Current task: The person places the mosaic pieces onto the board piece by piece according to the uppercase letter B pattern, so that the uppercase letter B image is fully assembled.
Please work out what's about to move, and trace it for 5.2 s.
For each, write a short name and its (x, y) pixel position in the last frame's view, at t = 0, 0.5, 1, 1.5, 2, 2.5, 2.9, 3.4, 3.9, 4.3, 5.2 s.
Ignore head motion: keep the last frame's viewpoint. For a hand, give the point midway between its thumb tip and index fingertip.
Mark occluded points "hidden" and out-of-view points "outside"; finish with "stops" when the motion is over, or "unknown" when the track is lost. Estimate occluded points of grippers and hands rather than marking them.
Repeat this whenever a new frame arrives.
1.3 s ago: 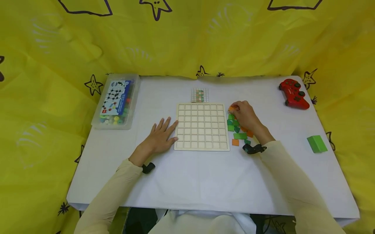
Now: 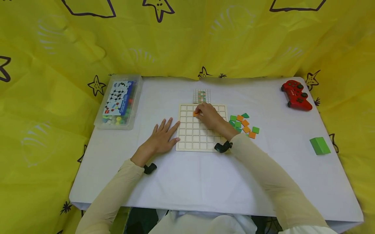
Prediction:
light green square tile: (255, 130) (255, 130) (255, 130) (255, 130) (257, 129) (258, 126) (257, 122) (243, 111) (213, 112) (203, 114) (203, 114)
right hand: (198, 115) (198, 115) (209, 113) (245, 114) (263, 127) (261, 126) (259, 122) (247, 110) (216, 111) (206, 114) (211, 114)

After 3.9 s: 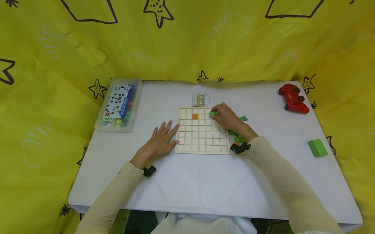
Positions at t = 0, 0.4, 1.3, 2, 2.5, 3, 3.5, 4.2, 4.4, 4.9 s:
light green square tile: (212, 114) (202, 116) stops
dark green quarter-circle tile: (244, 118) (244, 118) (244, 118) (243, 118) (242, 112) (248, 114) (245, 112) (210, 116) stops
right hand: (215, 114) (205, 117) (210, 117) (248, 119) (248, 112) (252, 114) (248, 112) (211, 116) (209, 117) (215, 115)

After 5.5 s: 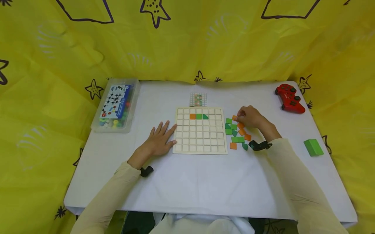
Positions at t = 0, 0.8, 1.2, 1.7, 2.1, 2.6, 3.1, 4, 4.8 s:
light green square tile: (229, 121) (229, 121) (229, 121) (227, 119) (227, 118) (216, 115) (196, 122) (193, 123) (193, 123)
right hand: (241, 118) (238, 113) (236, 114) (230, 119) (229, 118) (218, 114) (198, 122) (204, 118) (234, 112)

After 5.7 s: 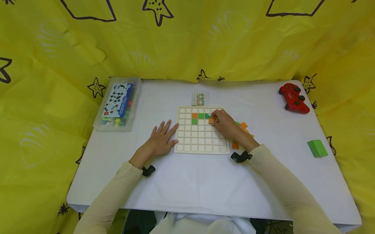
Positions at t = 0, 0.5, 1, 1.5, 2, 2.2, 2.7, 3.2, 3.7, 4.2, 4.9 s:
orange square tile: (244, 125) (244, 125) (243, 125) (243, 125) (243, 120) (241, 118) (235, 118) (202, 127) (195, 127) stops
right hand: (214, 120) (211, 123) (223, 123) (247, 125) (247, 120) (245, 119) (238, 118) (205, 126) (197, 130) (215, 126) (236, 123)

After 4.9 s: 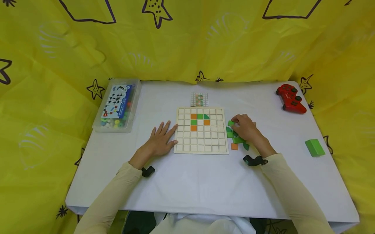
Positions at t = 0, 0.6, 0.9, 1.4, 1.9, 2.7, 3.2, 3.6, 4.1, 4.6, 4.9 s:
light green square tile: (231, 124) (231, 122) (221, 121) (208, 124) (209, 123) (201, 128) stops
dark green quarter-circle tile: (235, 134) (235, 134) (235, 134) (235, 134) (235, 134) (235, 134) (235, 134) (235, 134) (235, 134) (237, 127) (238, 125)
right hand: (235, 124) (232, 121) (223, 121) (210, 124) (210, 123) (203, 130) (227, 129) (248, 132) (241, 129) (239, 127) (240, 124)

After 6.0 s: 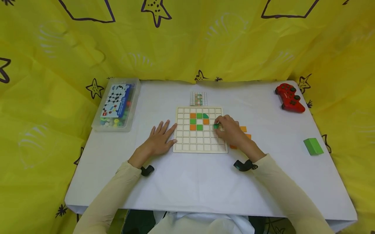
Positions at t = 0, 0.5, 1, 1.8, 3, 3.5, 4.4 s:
dark green quarter-circle tile: (216, 126) (207, 126) (206, 127) (206, 127) (206, 127) (206, 127) hidden
light green square tile: (241, 138) (241, 138) (241, 138) (241, 138) (233, 122) (224, 117) (193, 133)
right hand: (218, 128) (208, 129) (209, 129) (249, 129) (235, 122) (226, 117) (196, 137)

